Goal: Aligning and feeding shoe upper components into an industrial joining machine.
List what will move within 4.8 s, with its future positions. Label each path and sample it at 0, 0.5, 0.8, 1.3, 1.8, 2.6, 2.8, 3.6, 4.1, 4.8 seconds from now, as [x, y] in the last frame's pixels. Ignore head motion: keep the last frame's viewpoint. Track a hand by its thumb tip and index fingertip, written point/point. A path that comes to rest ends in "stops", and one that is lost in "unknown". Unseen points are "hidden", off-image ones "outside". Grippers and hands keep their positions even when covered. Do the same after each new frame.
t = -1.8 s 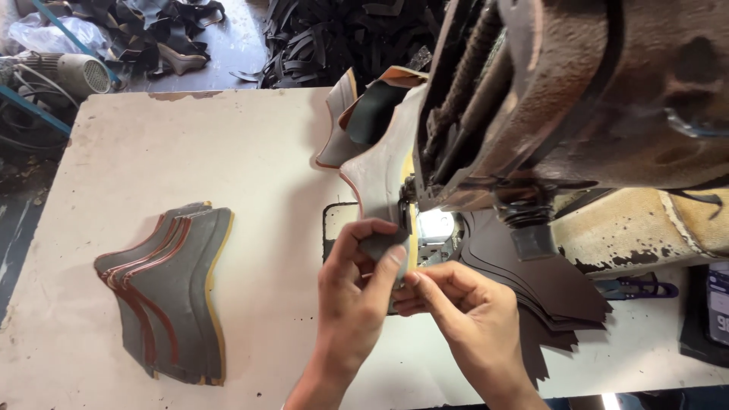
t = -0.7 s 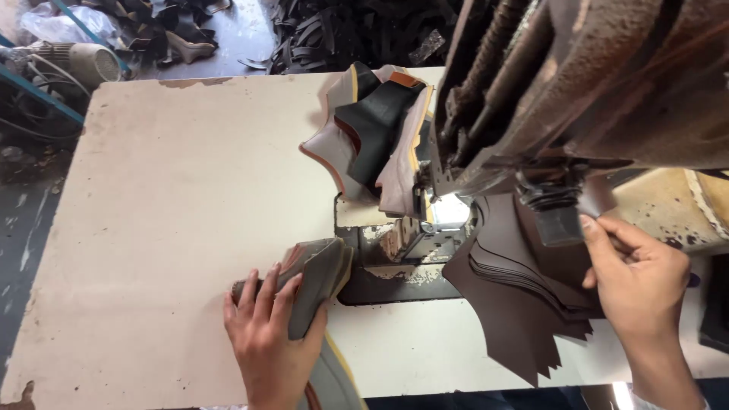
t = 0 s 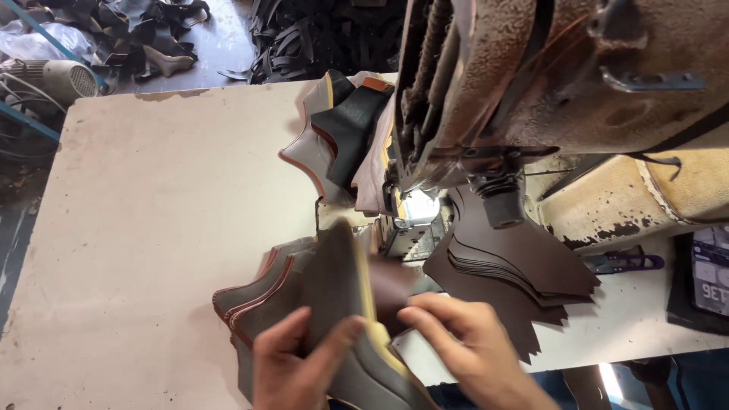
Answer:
gray shoe upper with yellow edge: [347, 313] [356, 307] [372, 303] [393, 298] [383, 280] [381, 215] [376, 199] [354, 139] stops
gray shoe upper with yellow edge: hidden hidden [365, 308] [365, 308] [365, 308] [365, 308] [365, 308] [365, 308] [365, 308] [376, 320]
dark brown leather piece: [524, 253] [524, 253] [524, 253] [524, 253] [524, 253] [524, 253] [524, 253] [524, 253] [514, 240] [510, 235]
left hand: [349, 327]/[344, 308] [367, 303]/[352, 281] [353, 281]/[375, 276] [379, 261]/[389, 229] [391, 241]/[391, 211] [390, 233]/[380, 189] [376, 212]/[354, 169] [382, 209]/[375, 193] [361, 244]/[329, 215] [352, 301]/[349, 296]
right hand: [413, 317]/[405, 313] [391, 314]/[382, 325] [414, 313]/[404, 303] [428, 331]/[418, 321] [407, 328]/[404, 326] [432, 261]/[426, 256] [432, 261]/[428, 252] [422, 238]/[406, 236] [534, 206]/[545, 196] [539, 218]/[536, 209]

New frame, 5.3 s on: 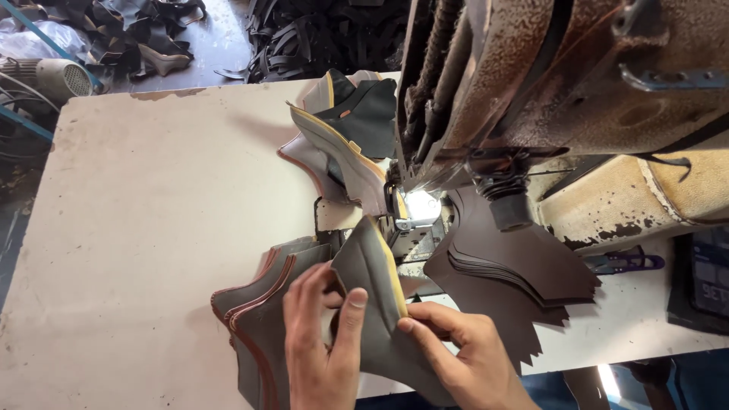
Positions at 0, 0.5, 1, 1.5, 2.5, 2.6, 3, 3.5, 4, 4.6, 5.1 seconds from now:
gray shoe upper with yellow edge: [379, 313] [388, 323] [400, 310] [395, 295] [371, 206] [369, 196] stops
gray shoe upper with yellow edge: [264, 319] [264, 319] [264, 319] [264, 319] [264, 319] [264, 319] [264, 319] [264, 319] [281, 312] [297, 322] [374, 307]
dark brown leather piece: [526, 256] [526, 256] [526, 256] [526, 256] [526, 256] [526, 256] [526, 256] [506, 244] [480, 257] [428, 315] hidden
left hand: [349, 288]/[339, 282] [372, 306]/[391, 286] [390, 277]/[402, 243] [388, 244]/[386, 218] [387, 250]/[350, 203] [390, 263]/[366, 219] [383, 228]/[376, 207] [356, 254]/[330, 216] [283, 300]/[266, 271] [264, 289]/[254, 285] [357, 306]/[351, 303]
right hand: [409, 329]/[403, 319] [434, 343]/[430, 336] [431, 337]/[429, 320] [418, 327]/[414, 322] [425, 274]/[416, 269] [420, 273]/[411, 271] [410, 253]/[400, 254] [513, 219]/[530, 211] [511, 261]/[513, 255] [453, 314]/[449, 309] [412, 330]/[402, 324]

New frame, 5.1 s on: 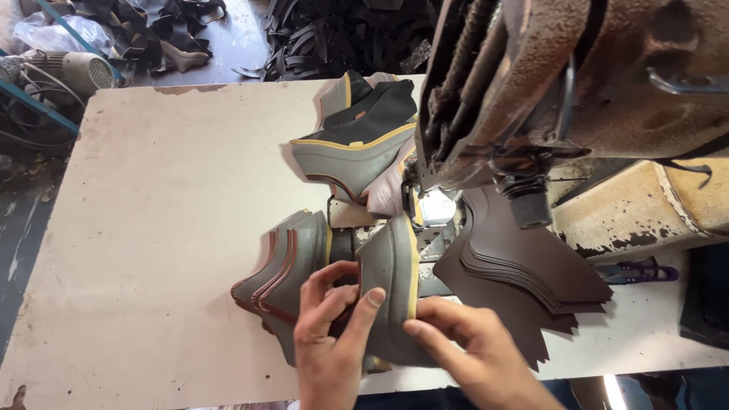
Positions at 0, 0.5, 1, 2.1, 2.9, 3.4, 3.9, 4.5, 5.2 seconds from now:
gray shoe upper with yellow edge: [387, 296] [395, 322] [398, 298] [385, 198] [360, 144] [374, 140] stops
gray shoe upper with yellow edge: [285, 285] [285, 285] [285, 285] [285, 285] [285, 285] [306, 285] [383, 302] [399, 317] [448, 354]
gray shoe upper with yellow edge: hidden hidden hidden hidden hidden hidden [295, 283] [333, 277] [299, 313]
dark brown leather piece: [535, 256] [535, 256] [535, 256] [535, 256] [498, 232] [527, 241] [409, 285] [434, 300] [405, 352]
left hand: [369, 296]/[363, 293] [385, 274]/[399, 244] [398, 238]/[400, 215] [397, 244]/[383, 211] [379, 206]/[365, 182] [288, 271]/[270, 257] [381, 308]/[354, 258] [394, 308]/[366, 283] [286, 307]/[265, 281]
right hand: [422, 322]/[413, 317] [435, 345]/[423, 332] [420, 332]/[412, 327] [425, 268]/[414, 263] [511, 214]/[528, 208] [550, 232]/[547, 225] [403, 337]/[387, 330] [426, 345]/[415, 335] [464, 350]/[448, 349]

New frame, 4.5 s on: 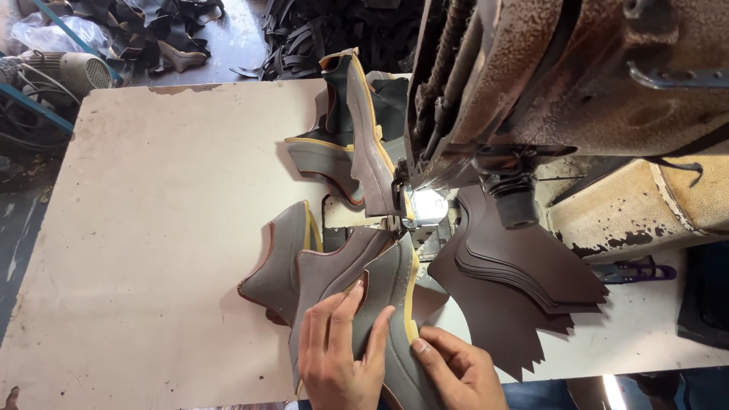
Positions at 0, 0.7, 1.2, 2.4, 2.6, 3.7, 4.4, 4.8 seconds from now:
gray shoe upper with yellow edge: [393, 319] [442, 356] [522, 395] [419, 324] [403, 315] [385, 281] [387, 208] [379, 187]
gray shoe upper with yellow edge: [328, 279] [295, 317] [237, 300] [247, 290] stops
dark brown leather piece: [428, 302] [399, 354] [469, 399] hidden hidden hidden hidden hidden
left hand: [387, 311]/[358, 286] [277, 311]/[254, 285] [360, 330]/[329, 280] [421, 274]/[427, 236] [403, 258]/[410, 231] [403, 229]/[391, 198] [385, 211]/[328, 145] [396, 249]/[387, 222]
right hand: [421, 347]/[410, 337] [459, 352]/[443, 351] outside/[539, 405] [426, 353]/[415, 330] [417, 341]/[414, 331] [412, 312]/[411, 311] [436, 264]/[427, 262] [418, 270]/[403, 274]

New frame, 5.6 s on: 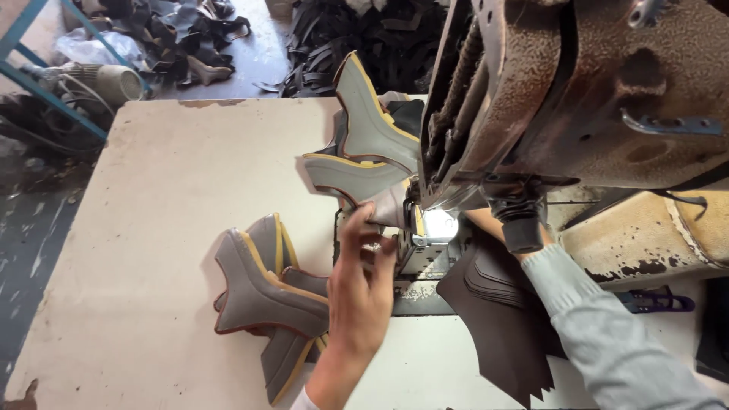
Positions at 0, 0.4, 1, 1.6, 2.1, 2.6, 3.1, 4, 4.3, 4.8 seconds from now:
gray shoe upper with yellow edge: [256, 294] [256, 294] [256, 294] [257, 303] [307, 324] [392, 349] [399, 312] [395, 255] [391, 214] [389, 175]
dark brown leather piece: [507, 268] [507, 268] [507, 268] [508, 271] [543, 258] hidden hidden hidden hidden hidden
left hand: [391, 243]/[371, 210] [387, 358]/[365, 324] [394, 362]/[377, 331] [245, 294]/[207, 292] [283, 318]/[287, 305] [376, 300]/[398, 284] [404, 270]/[417, 238] [406, 265]/[394, 210] [392, 221]/[382, 184] [396, 252]/[389, 223]
right hand: [462, 187]/[462, 193] [457, 233]/[481, 237] [496, 240]/[499, 213] [522, 264]/[547, 253] [559, 268]/[561, 260] [439, 342]/[428, 330] [415, 350]/[408, 330] [431, 278]/[423, 280] [440, 267]/[436, 262] [416, 274]/[401, 272]

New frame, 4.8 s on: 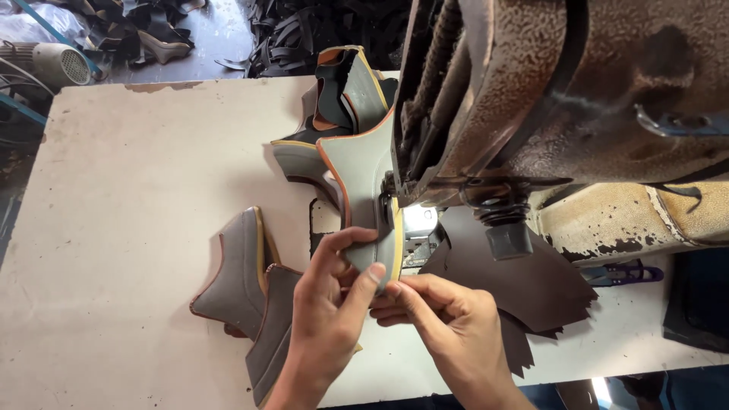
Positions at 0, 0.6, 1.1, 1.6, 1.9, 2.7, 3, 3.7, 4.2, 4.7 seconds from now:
gray shoe upper with yellow edge: [364, 188] [341, 170] stops
gray shoe upper with yellow edge: [276, 325] [276, 325] [324, 338] [363, 371] [378, 325] [370, 292] [374, 238] [366, 231] [365, 209] [365, 209]
gray shoe upper with yellow edge: [235, 279] [235, 279] [235, 279] [235, 279] [235, 279] [235, 279] [235, 279] [235, 279] [235, 279] [247, 297]
dark brown leather piece: [526, 277] [489, 262] [420, 298] [354, 264] hidden hidden hidden hidden hidden hidden
dark brown leather piece: hidden hidden [526, 279] [526, 279] [526, 279] [526, 279] [526, 279] [526, 279] [505, 263] [471, 274]
left hand: [377, 266]/[369, 233] [358, 221]/[342, 188] [313, 330]/[311, 320] [341, 307]/[363, 283] [380, 286]/[386, 253] [382, 280]/[375, 239] [381, 261]/[373, 219] [379, 254]/[373, 232] [348, 238]/[336, 206] [232, 286]/[206, 269]
right hand: [400, 289]/[384, 286] [489, 278]/[517, 265] [451, 315]/[446, 312] [404, 373]/[398, 367] [402, 363]/[394, 338] [413, 314]/[407, 314] [428, 291]/[424, 282] [406, 288]/[393, 286] [514, 240]/[536, 230] [506, 288]/[505, 273]

